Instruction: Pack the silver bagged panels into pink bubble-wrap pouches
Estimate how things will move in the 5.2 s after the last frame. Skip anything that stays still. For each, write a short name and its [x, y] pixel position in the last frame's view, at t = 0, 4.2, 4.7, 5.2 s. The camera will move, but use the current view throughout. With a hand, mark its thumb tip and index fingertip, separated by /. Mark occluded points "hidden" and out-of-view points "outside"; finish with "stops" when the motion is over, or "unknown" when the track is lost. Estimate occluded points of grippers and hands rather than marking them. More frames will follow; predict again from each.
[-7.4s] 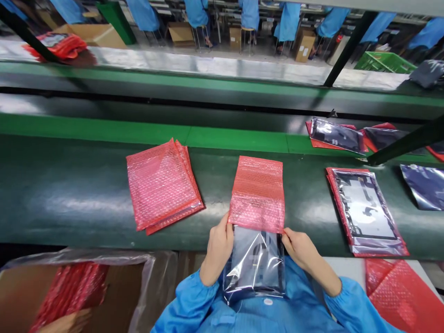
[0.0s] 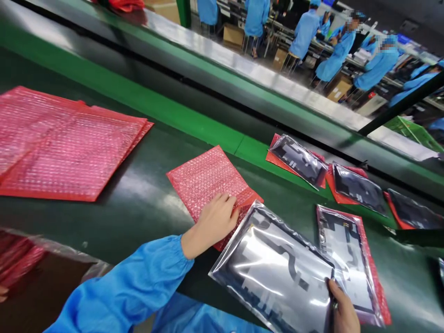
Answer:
pink bubble-wrap pouch: [208, 188] [142, 141] [63, 150] [63, 150]
silver bagged panel: [300, 160] [300, 160] [252, 140] [239, 132]
pink bubble-wrap pouch: [281, 161] [281, 161] [228, 137] [212, 132]
left hand: [236, 206]/[233, 208] outside/[6, 149] [113, 219]/[111, 236] [160, 200]/[154, 213]
right hand: [328, 288]/[323, 282] [180, 168]/[191, 185] [257, 153]/[266, 157] [242, 144]/[240, 151]

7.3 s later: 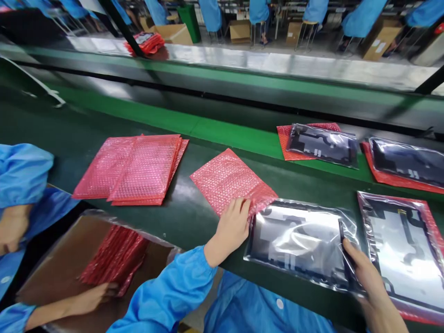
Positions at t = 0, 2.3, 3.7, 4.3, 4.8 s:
silver bagged panel: [304, 242] [275, 320] hidden hidden hidden
pink bubble-wrap pouch: [231, 185] [288, 244] [157, 164] stops
silver bagged panel: [323, 145] [323, 145] [323, 145] [271, 136] [299, 191]
pink bubble-wrap pouch: [287, 145] [287, 145] [287, 145] [287, 145] [249, 131]
left hand: [242, 218]/[251, 203] [240, 291]/[249, 297] unknown
right hand: [338, 242]/[336, 242] [316, 308]/[321, 322] [174, 201]/[180, 202] [280, 133]/[285, 131] unknown

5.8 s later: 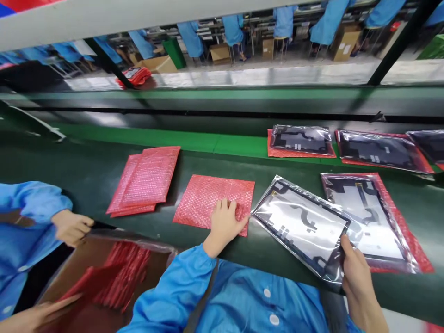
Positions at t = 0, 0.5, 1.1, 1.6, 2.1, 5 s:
silver bagged panel: [303, 227] [295, 250] [288, 227] [291, 211] [289, 224] hidden
pink bubble-wrap pouch: [212, 203] [214, 201] [219, 197] [229, 185] [239, 184] [138, 187]
silver bagged panel: [302, 140] [302, 140] [302, 140] [302, 140] [302, 140] [246, 138]
pink bubble-wrap pouch: [291, 153] [291, 153] [291, 153] [291, 153] [291, 153] [235, 147]
left hand: [243, 214]/[239, 210] [241, 208]/[236, 210] [242, 222]/[244, 213] [241, 224]/[242, 229] [259, 219]/[260, 215] [214, 203]/[218, 205]
right hand: [339, 234]/[333, 237] [335, 241]/[331, 244] [319, 213]/[325, 224] [325, 204]/[326, 212] [315, 237]/[305, 231] [259, 139]/[261, 142]

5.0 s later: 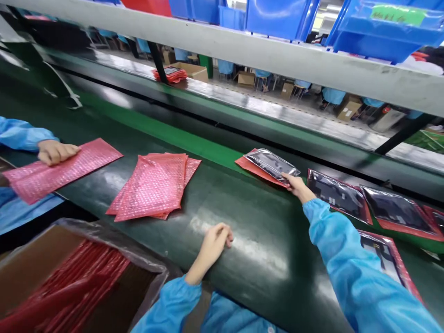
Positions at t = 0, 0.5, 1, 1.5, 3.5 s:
silver bagged panel: [273, 166] [282, 223] [316, 265] [309, 286] [288, 270]
pink bubble-wrap pouch: [255, 169] [243, 213] [234, 207] [231, 202] [247, 202]
left hand: [236, 226]/[235, 228] [249, 199]/[245, 194] unknown
right hand: [284, 170]/[284, 173] [292, 241]/[292, 248] [363, 288]/[349, 280] [363, 289]/[351, 293] [344, 290]/[318, 272]

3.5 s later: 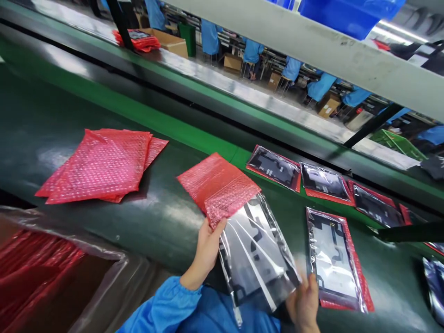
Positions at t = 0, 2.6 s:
pink bubble-wrap pouch: [218, 188] [109, 163]
left hand: [226, 219]/[224, 215] [64, 197]/[66, 223]
right hand: [299, 265]/[280, 252] [169, 183]/[178, 185]

